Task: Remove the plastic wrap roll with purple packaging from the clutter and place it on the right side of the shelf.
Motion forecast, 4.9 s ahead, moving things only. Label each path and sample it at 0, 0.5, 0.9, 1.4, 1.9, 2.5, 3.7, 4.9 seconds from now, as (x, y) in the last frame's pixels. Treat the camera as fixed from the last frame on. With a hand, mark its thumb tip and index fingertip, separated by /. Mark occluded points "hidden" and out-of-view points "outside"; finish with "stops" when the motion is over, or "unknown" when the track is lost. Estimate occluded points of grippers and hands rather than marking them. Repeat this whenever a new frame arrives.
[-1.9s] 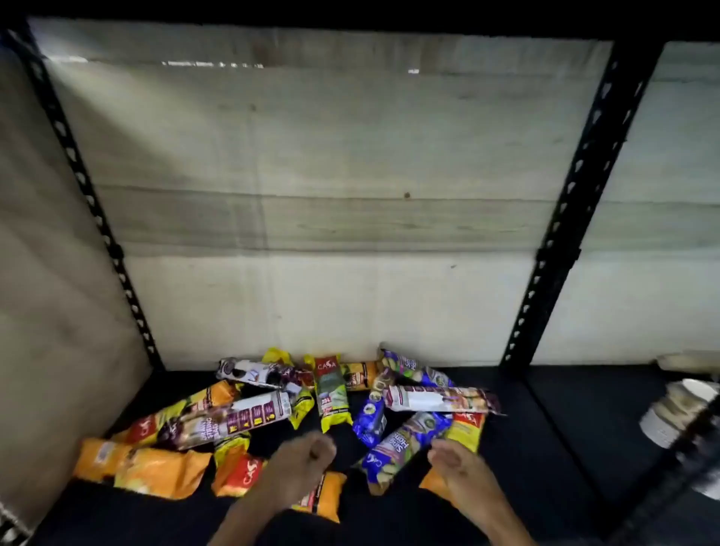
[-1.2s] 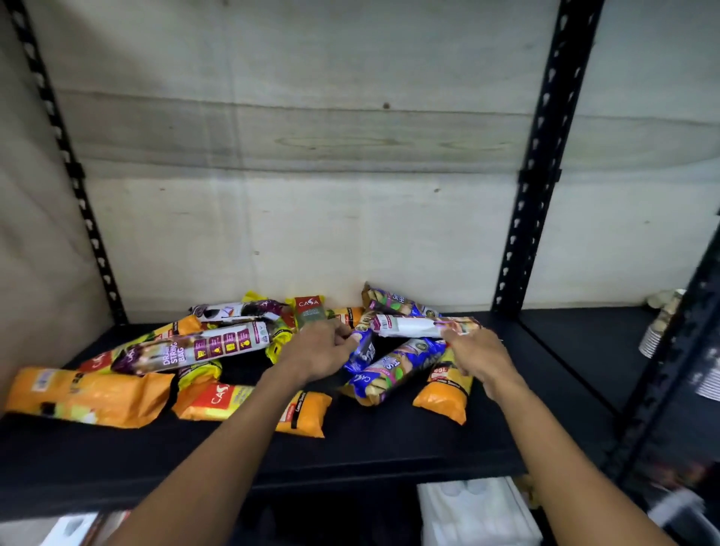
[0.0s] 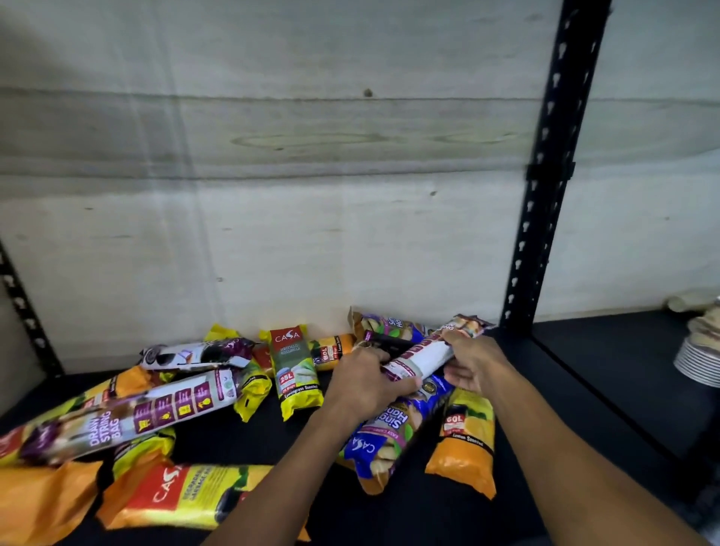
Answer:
purple and white wrapped roll: (433, 352) (489, 348) (542, 394) (545, 406) (540, 412) stops
purple and white wrapped roll: (133, 419) (133, 419) (133, 419) (133, 419) (133, 419) (151, 413) (195, 377) (526, 383)
left hand: (421, 377)/(385, 347) (425, 376)/(397, 366) (430, 387)/(408, 386) (421, 382)/(402, 375) (359, 381)/(342, 378) (122, 401)/(102, 404) (141, 368)/(128, 355) (393, 415)/(384, 393)
right hand: (443, 335)/(447, 351) (501, 322)/(498, 340) (542, 356)/(544, 385) (538, 367)/(552, 393) (488, 372)/(501, 352) (211, 373)/(228, 338) (205, 405)/(224, 367) (520, 423)/(548, 383)

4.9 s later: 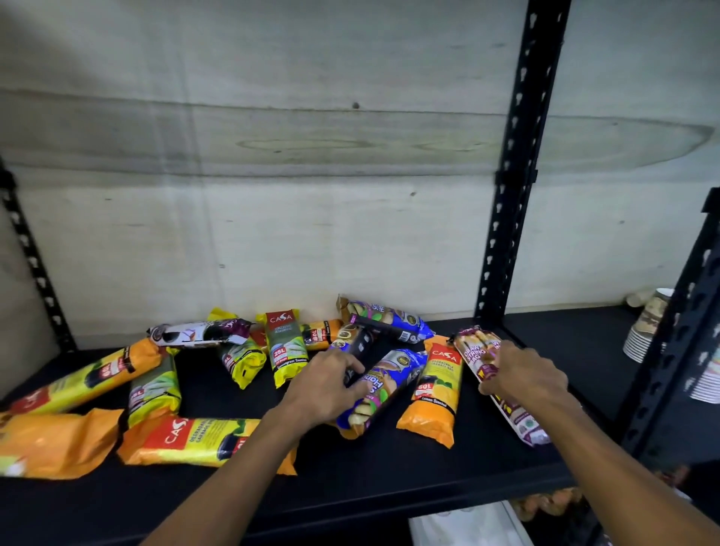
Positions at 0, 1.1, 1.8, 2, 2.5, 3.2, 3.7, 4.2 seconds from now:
purple and white wrapped roll: (200, 333) (199, 334) (207, 328) (238, 323) (357, 322) (503, 349) (516, 367) (516, 367)
blue wrapped roll: (380, 390) (380, 390) (380, 390) (380, 390) (380, 390) (380, 390) (380, 390) (371, 371)
left hand: (370, 379)/(364, 363) (178, 339)/(167, 333) (172, 348)/(158, 335) (195, 317)/(165, 314) (334, 299)/(308, 298) (470, 331)/(450, 314) (395, 372)/(379, 358) (380, 382)/(362, 359)
right hand: (479, 389)/(505, 357) (228, 315)/(260, 306) (213, 335)/(238, 315) (243, 332)/(266, 306) (372, 350)/(394, 321) (513, 374)/(530, 353) (428, 367)/(463, 348) (416, 384)/(443, 366)

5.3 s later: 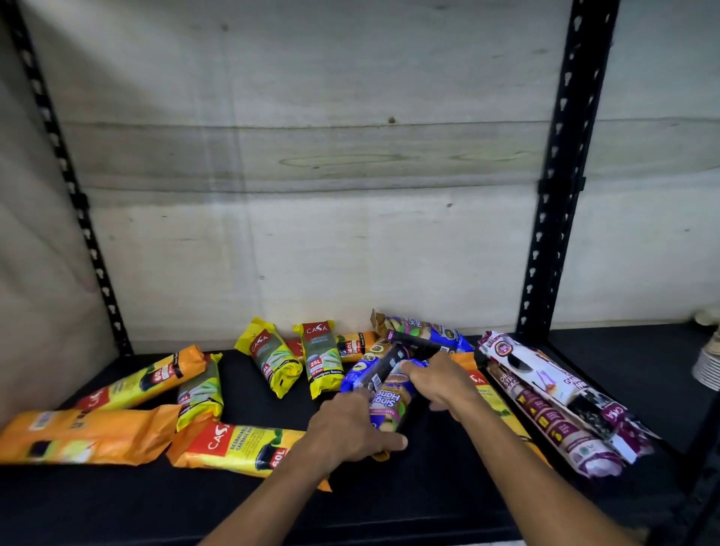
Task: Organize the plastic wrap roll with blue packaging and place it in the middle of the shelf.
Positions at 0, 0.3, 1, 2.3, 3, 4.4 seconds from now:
blue wrapped roll: (390, 401) (390, 393) (288, 390) (270, 403) stops
blue wrapped roll: (422, 333) (422, 333) (422, 333) (408, 329) (326, 321) (290, 350)
left hand: (408, 438)/(369, 392) (399, 427)/(371, 388) (261, 413)/(271, 366) (400, 316)/(388, 304) (316, 320)/(307, 305) (220, 423)/(197, 448)
right hand: (402, 361)/(433, 360) (401, 366)/(419, 368) (316, 375)/(346, 370) (425, 315)/(441, 334) (351, 304)/(369, 303) (253, 487)/(271, 423)

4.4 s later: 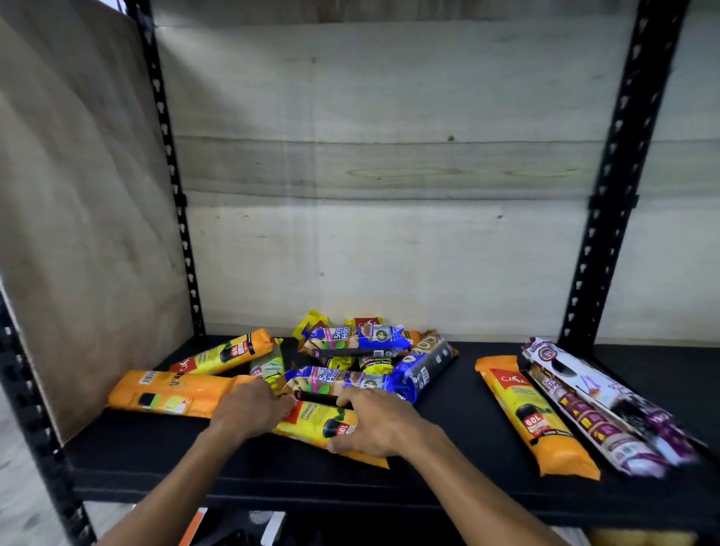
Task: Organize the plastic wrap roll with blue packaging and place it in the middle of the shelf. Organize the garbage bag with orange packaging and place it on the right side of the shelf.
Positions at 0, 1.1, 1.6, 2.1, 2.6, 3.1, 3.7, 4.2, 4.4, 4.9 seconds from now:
orange garbage bag pack: (317, 424) (491, 414) (482, 416) stops
orange garbage bag pack: (174, 394) (174, 394) (174, 394) (202, 401) (195, 394) (228, 360) (407, 344) (507, 394) (506, 399) (510, 407)
left hand: (296, 394)/(275, 413) (472, 348)/(465, 347) (305, 333)/(304, 337) (162, 404)/(181, 368) (169, 404)/(177, 370) (202, 350)/(214, 354) (367, 385)/(370, 391) (378, 427)/(378, 414) (375, 428)/(376, 416) (324, 389)/(325, 390)
right hand: (328, 446)/(338, 398) (473, 405)/(505, 400) (350, 352)/(368, 370) (217, 377)/(240, 358) (188, 401)/(215, 367) (236, 312)/(256, 316) (397, 301)/(404, 304) (486, 347)/(489, 367) (494, 357)/(498, 379) (408, 389)/(418, 376)

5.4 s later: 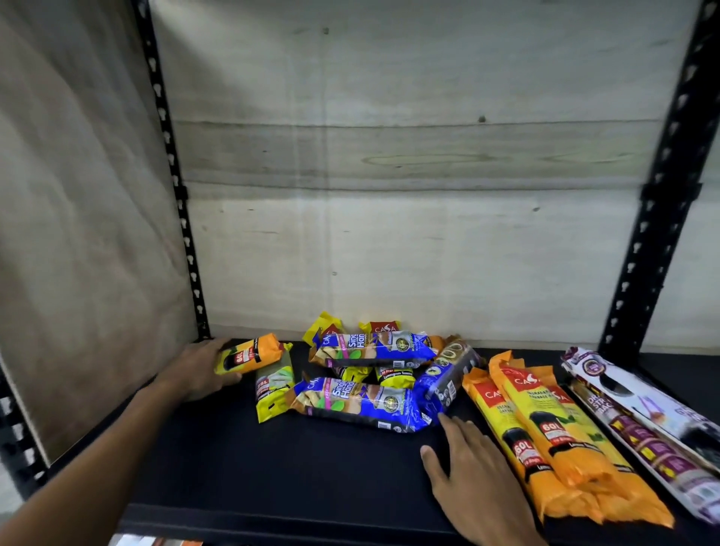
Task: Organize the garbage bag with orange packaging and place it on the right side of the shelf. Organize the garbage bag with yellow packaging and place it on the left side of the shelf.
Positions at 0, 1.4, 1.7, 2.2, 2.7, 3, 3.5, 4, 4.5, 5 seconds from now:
blue wrapped roll: (374, 348) (374, 348) (374, 348) (374, 348) (374, 348) (374, 348) (378, 341) (276, 321) (251, 327) (249, 331)
orange garbage bag pack: (242, 357) (470, 375) (502, 414) (487, 427) (477, 389) stops
left hand: (241, 375)/(228, 335) (390, 431)/(386, 373) (371, 447)/(371, 393) (368, 445)/(368, 398) (377, 318)/(369, 308) (388, 313)/(376, 310) (379, 349)/(379, 332) (284, 332)/(281, 315) (257, 340)/(256, 328) (307, 318)/(305, 302)
right hand: (425, 437)/(443, 397) (487, 368)/(483, 357) (503, 413)/(501, 377) (490, 369)/(502, 379) (437, 317)/(440, 318) (417, 315)/(420, 321) (395, 334)/(399, 341) (298, 309)/(305, 314) (269, 320)/(279, 325) (341, 310)/(349, 321)

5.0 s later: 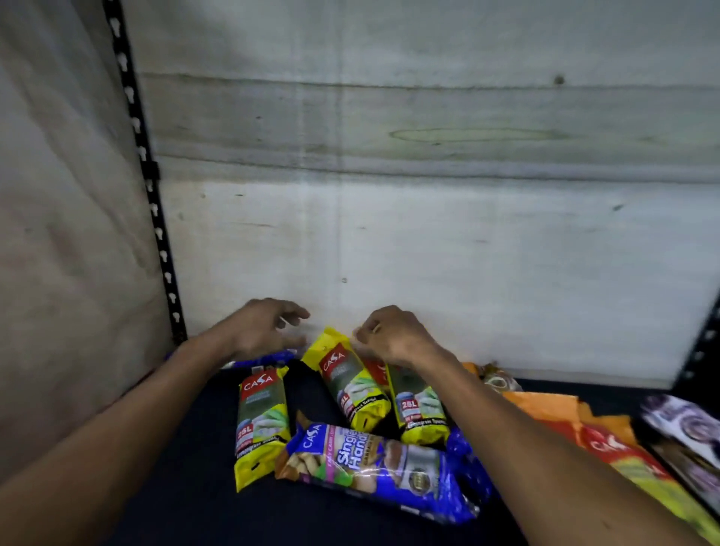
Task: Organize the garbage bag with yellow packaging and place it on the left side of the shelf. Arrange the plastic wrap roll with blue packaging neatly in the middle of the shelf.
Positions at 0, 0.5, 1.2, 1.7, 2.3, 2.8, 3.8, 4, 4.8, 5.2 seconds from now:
orange garbage bag pack: (378, 374) (378, 374) (378, 374) (378, 374) (378, 374) (378, 374) (412, 374) (400, 347) (699, 464) outside
yellow garbage bag pack: (416, 405) (416, 396) (264, 388) (171, 454) (171, 432) stops
yellow garbage bag pack: (348, 379) (348, 379) (348, 379) (348, 379) (355, 384) (317, 386) (327, 399) stops
left hand: (309, 342)/(308, 317) (415, 349)/(390, 344) (264, 339)/(256, 340) (181, 397)/(170, 411) (349, 364)/(328, 377) (313, 373)/(298, 370) (385, 387)/(381, 345) (371, 362)/(369, 316) (503, 463)/(480, 412) (488, 487)/(476, 426)
right hand: (353, 331)/(363, 344) (415, 367)/(432, 386) (246, 356)/(271, 375) (181, 400)/(219, 388) (353, 378)/(378, 383) (334, 384)/(342, 389) (429, 396)/(434, 364) (414, 370)/(421, 335) (660, 456)/outside (714, 529)/outside

